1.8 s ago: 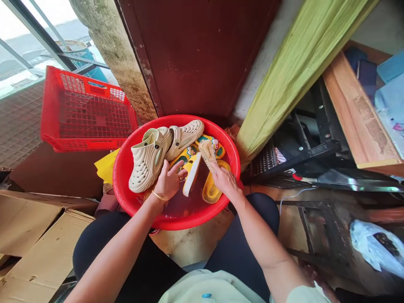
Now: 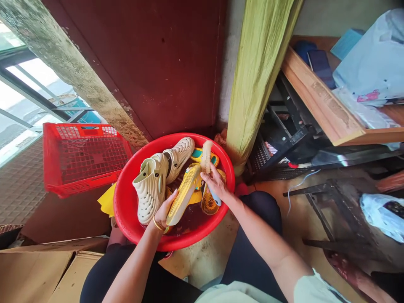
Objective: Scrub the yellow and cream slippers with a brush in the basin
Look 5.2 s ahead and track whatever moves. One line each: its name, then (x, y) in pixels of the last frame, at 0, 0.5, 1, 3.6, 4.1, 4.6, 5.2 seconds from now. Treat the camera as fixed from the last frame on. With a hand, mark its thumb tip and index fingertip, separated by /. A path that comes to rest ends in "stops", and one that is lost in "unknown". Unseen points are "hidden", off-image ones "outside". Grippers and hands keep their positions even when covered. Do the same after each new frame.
scrub brush with cream bristles: (207, 164) (193, 168) (184, 171) (200, 166) (200, 162) (206, 160) (191, 171)
yellow slipper with white-edged sole: (183, 194) (186, 199) (184, 198) (131, 190) (128, 183) (125, 192) (125, 192)
yellow cartoon slipper with teal insole: (190, 183) (190, 183) (190, 183) (190, 183) (190, 183) (188, 185) (179, 183)
left hand: (180, 193)/(189, 199) (195, 206)/(186, 178) (186, 213)/(186, 185) (130, 186)/(124, 180) (137, 181)/(124, 175) (190, 193)/(185, 184) (178, 192)/(177, 181)
right hand: (201, 174)/(203, 164) (187, 194)/(193, 170) (198, 188)/(191, 180) (199, 185)/(204, 165) (202, 180)/(205, 163) (201, 175)/(206, 159) (203, 185)/(195, 175)

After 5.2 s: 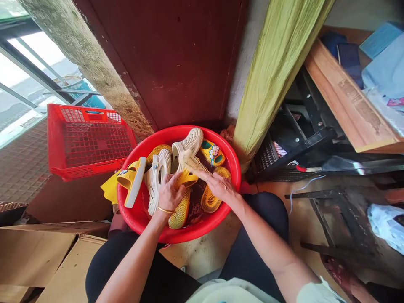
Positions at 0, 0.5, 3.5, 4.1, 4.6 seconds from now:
scrub brush with cream bristles: (196, 167) (200, 160) (209, 157) (213, 152) (211, 159)
yellow cartoon slipper with teal insole: (186, 178) (186, 177) hidden (162, 158) (162, 158)
yellow slipper with white-edged sole: (214, 192) (214, 192) (214, 192) (214, 192) (209, 182)
right hand: (208, 181)/(200, 171) (210, 177)/(206, 166) (218, 175)/(214, 162) (220, 172)/(217, 159) (218, 176)/(214, 162)

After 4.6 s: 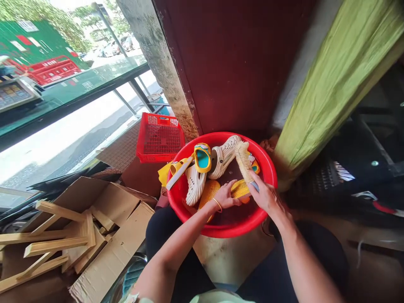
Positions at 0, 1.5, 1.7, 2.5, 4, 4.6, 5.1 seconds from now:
scrub brush with cream bristles: (246, 167) (235, 175) (236, 176) (213, 179) (211, 183) (237, 171) (225, 171)
yellow slipper with white-edged sole: (241, 189) (220, 180) (219, 184) (223, 181) (221, 187) (215, 187) (214, 178)
left hand: (242, 207)/(238, 182) (220, 194)/(213, 172) (213, 199)/(209, 177) (202, 175)/(213, 178) (217, 203)/(221, 201) (205, 200)/(209, 189) (206, 185)/(206, 174)
right hand: (251, 186)/(249, 170) (239, 193)/(237, 179) (239, 191)/(238, 178) (218, 200)/(216, 184) (221, 205)/(217, 189) (241, 190)/(239, 174) (228, 195)/(225, 179)

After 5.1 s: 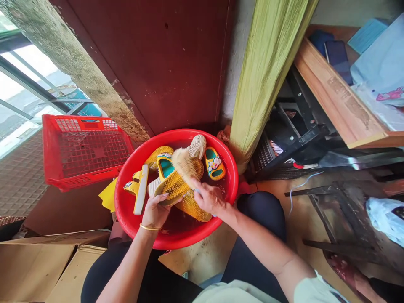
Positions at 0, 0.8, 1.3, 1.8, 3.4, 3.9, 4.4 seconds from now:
scrub brush with cream bristles: (188, 171) (197, 163) (187, 164) (218, 153) (220, 156) (220, 155) hidden
yellow slipper with white-edged sole: (177, 183) (171, 183) (164, 180) (152, 159) (162, 164) stops
yellow cartoon slipper with teal insole: (214, 163) (214, 163) (214, 163) (214, 163) hidden hidden (176, 171)
left hand: (168, 194)/(167, 181) (150, 192)/(154, 183) (146, 187)/(148, 182) (157, 178)/(151, 166) unknown
right hand: (196, 194)/(190, 179) (206, 181)/(199, 167) (200, 188)/(192, 175) (215, 166)/(219, 154) (219, 167)/(216, 158) (220, 167)/(217, 156) unknown

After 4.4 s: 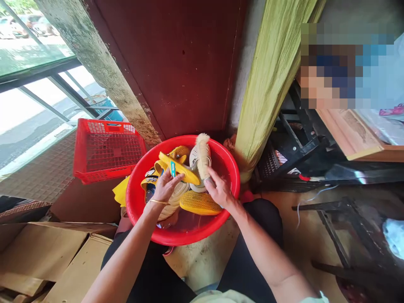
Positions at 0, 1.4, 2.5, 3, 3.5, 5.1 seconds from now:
scrub brush with cream bristles: hidden (184, 172) (184, 173) (186, 173) (202, 179) (167, 191)
yellow cartoon slipper with teal insole: (179, 168) (169, 173) (170, 193) (167, 187) hidden hidden
left hand: (185, 176)/(182, 173) (177, 181)/(176, 180) (166, 179)/(181, 181) (159, 177)/(173, 176) unknown

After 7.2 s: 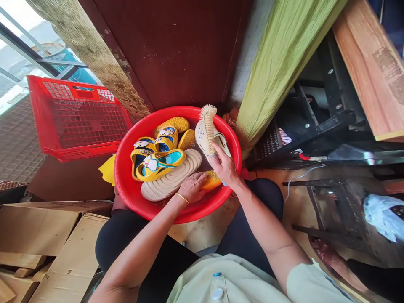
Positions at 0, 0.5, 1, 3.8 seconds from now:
scrub brush with cream bristles: (210, 133) (209, 137) (203, 155) (187, 147)
yellow slipper with textured sole: (210, 181) (207, 182) (194, 179) (186, 161)
left hand: (205, 193)/(209, 176) (202, 191)/(207, 175) (198, 170)/(193, 166) (191, 170)/(180, 155)
right hand: (211, 157)/(211, 142) (210, 159)/(210, 144) (207, 183)/(204, 155) (201, 165)/(194, 155)

